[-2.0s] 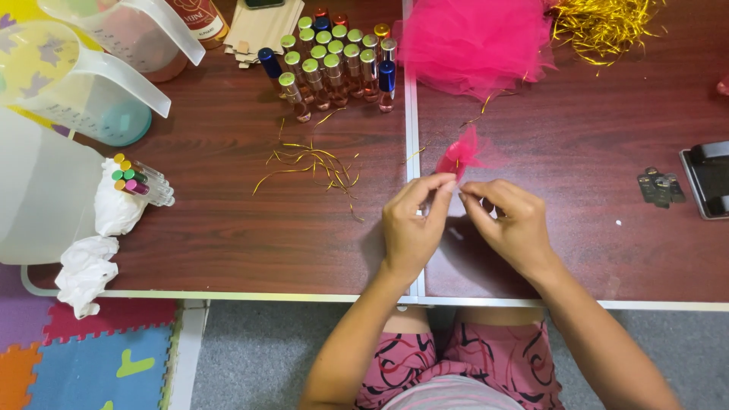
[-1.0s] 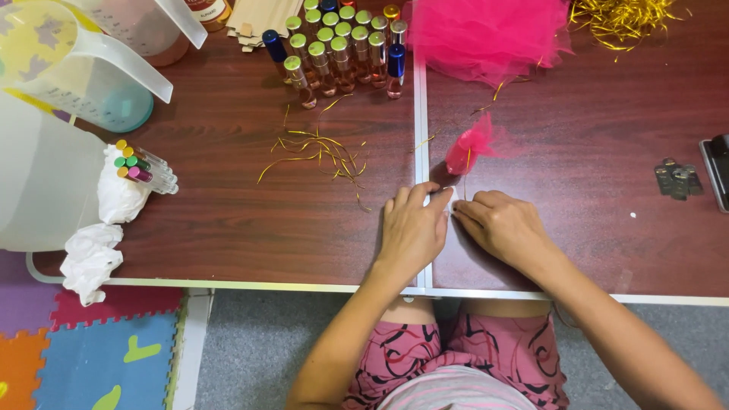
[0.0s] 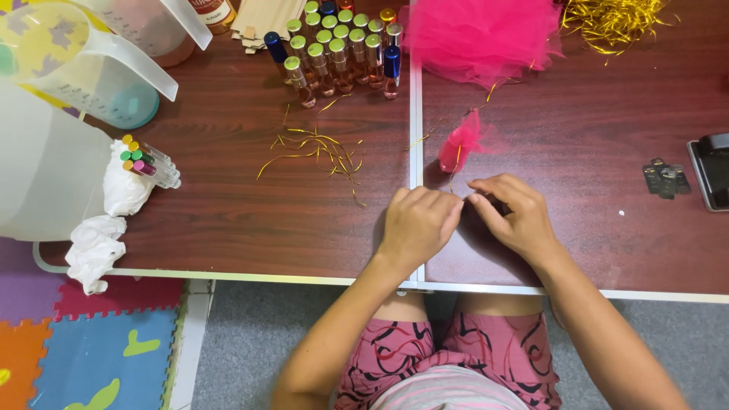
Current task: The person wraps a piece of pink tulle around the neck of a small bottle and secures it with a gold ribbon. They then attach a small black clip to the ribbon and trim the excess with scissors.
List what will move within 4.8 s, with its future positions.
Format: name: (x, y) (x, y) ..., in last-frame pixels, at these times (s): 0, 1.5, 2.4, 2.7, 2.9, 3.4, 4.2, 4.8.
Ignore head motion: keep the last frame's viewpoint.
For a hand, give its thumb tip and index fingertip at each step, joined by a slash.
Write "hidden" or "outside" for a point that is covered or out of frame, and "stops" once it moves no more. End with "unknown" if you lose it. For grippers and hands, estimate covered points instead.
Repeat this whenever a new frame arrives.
small black tag with white back: hidden (463, 188) (462, 184) (467, 189) (471, 191) (479, 191) (462, 159) (456, 160)
left hand: (455, 204)/(451, 209) (464, 188)/(451, 186) (461, 181)/(449, 179) (467, 185)/(455, 181) (468, 187)/(464, 177) (467, 195)/(479, 185) (445, 165)/(445, 161) (446, 166)/(445, 160)
right hand: (471, 198)/(467, 186) (478, 195)/(478, 193) (473, 194)/(475, 194) (477, 191)/(479, 191) (481, 188)/(481, 188) (480, 186)/(481, 183) (472, 158)/(484, 160) (455, 175)/(458, 162)

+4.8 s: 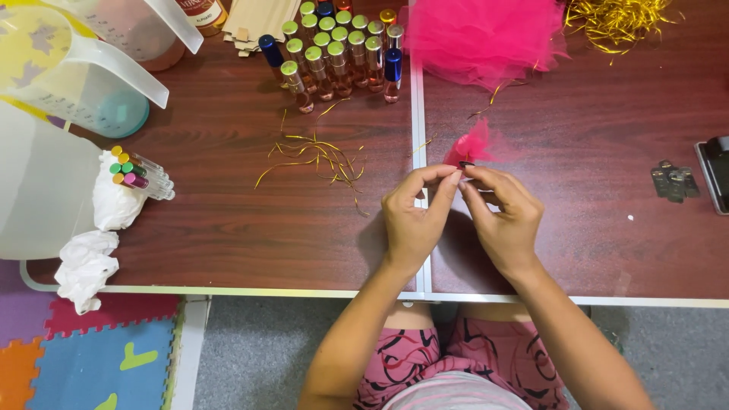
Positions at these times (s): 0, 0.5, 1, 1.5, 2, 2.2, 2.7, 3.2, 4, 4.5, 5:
small bottle wrapped in pink tulle: (467, 149) (467, 149) (467, 149) (479, 144) stops
gold ribbon tie: (460, 169) (464, 173) (477, 150) (482, 148) (480, 155) (477, 158) (473, 161) (482, 156) (468, 157) (478, 173) (482, 165)
left hand: (457, 175)/(457, 169) (468, 186)/(467, 177) (450, 146)/(454, 122) (461, 146)/(462, 143) (462, 145)/(458, 145) (464, 145)/(462, 144) (466, 146)/(465, 146) (469, 161)/(468, 158) (469, 170)/(469, 167) (473, 161)/(480, 152) (473, 157)/(484, 149)
right hand: (465, 181)/(469, 169) (468, 166)/(464, 163) (483, 156)/(488, 152) (496, 153)/(500, 152) (485, 156)/(480, 161) (481, 158)/(475, 165) (475, 165)/(468, 174) (488, 152)/(481, 155) (480, 155)/(473, 156) (488, 154)/(482, 154) (489, 154)/(484, 155)

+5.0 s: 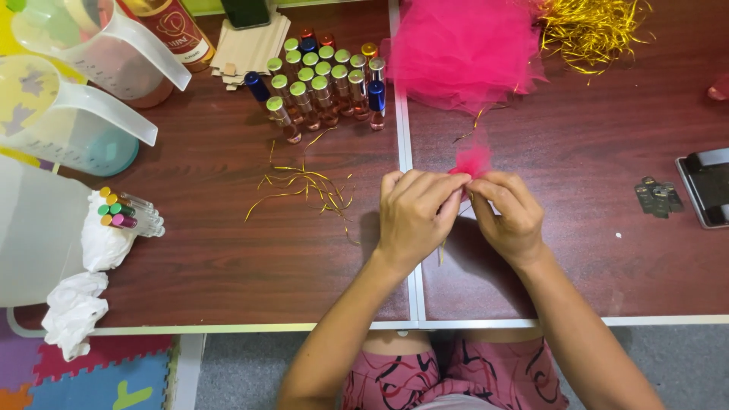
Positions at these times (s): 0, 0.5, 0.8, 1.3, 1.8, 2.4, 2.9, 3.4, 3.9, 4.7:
small bottle wrapped in pink tulle: (467, 170) (468, 169) (468, 171) (471, 170) (469, 168) (468, 169) (468, 170) (471, 169) (471, 176) (477, 188)
gold ribbon tie: (467, 194) (468, 187) (471, 186) (475, 188) (469, 188) (467, 188) (472, 195) (476, 199) (476, 179) (477, 171)
left hand: (457, 187)/(467, 179) (458, 186)/(469, 182) (462, 187)/(465, 184) (464, 186)/(467, 183) (461, 186)/(463, 185) (458, 183)/(462, 182) (459, 184)/(462, 182) (461, 184)/(465, 184) (462, 181)/(462, 183) (448, 177)/(452, 172)
right hand: (474, 182)/(468, 184) (473, 186)/(466, 188) (475, 185)/(475, 187) (477, 182)/(480, 188) (476, 179)/(471, 178) (478, 181)/(474, 179) (474, 187)/(474, 185) (475, 189)/(476, 186) (495, 184)/(489, 180) (506, 191)/(505, 192)

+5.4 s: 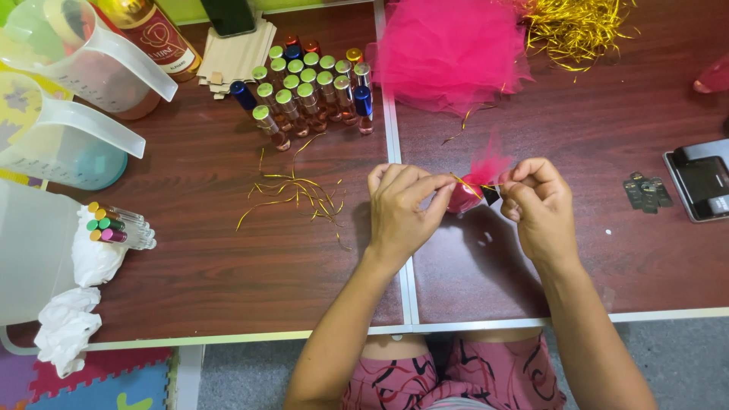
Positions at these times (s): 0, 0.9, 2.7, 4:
gold ribbon tie: (469, 186) (461, 187) (461, 186) (455, 190)
left hand: (448, 186)/(451, 182) (426, 185)/(433, 180) (422, 180)/(421, 166) (421, 202)/(417, 189)
right hand: (505, 184)/(518, 176) (506, 187)/(514, 176) (704, 159)/(702, 165) (455, 262)/(468, 282)

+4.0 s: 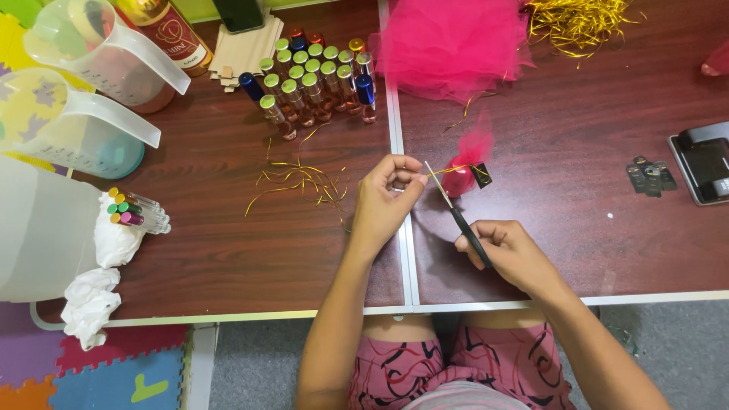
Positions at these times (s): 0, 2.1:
left hand: (422, 180)/(419, 167) (322, 321)/(316, 318)
right hand: (455, 238)/(468, 258) (668, 163)/(673, 154)

